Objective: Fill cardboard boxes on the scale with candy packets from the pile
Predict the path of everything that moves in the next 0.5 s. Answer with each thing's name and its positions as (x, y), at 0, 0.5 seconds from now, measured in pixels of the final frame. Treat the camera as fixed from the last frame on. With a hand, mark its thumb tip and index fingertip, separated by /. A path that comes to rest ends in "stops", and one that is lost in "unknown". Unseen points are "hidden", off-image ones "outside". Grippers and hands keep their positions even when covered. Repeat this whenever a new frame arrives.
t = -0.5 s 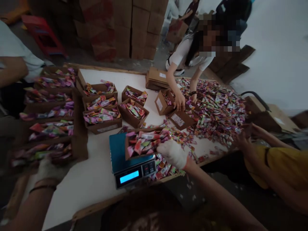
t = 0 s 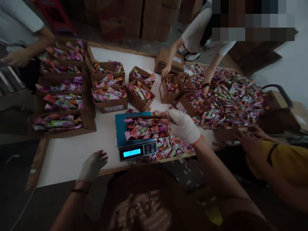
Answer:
left hand: (99, 151)/(101, 151) (104, 141)/(102, 141)
right hand: (165, 121)/(160, 120) (154, 128)/(148, 122)

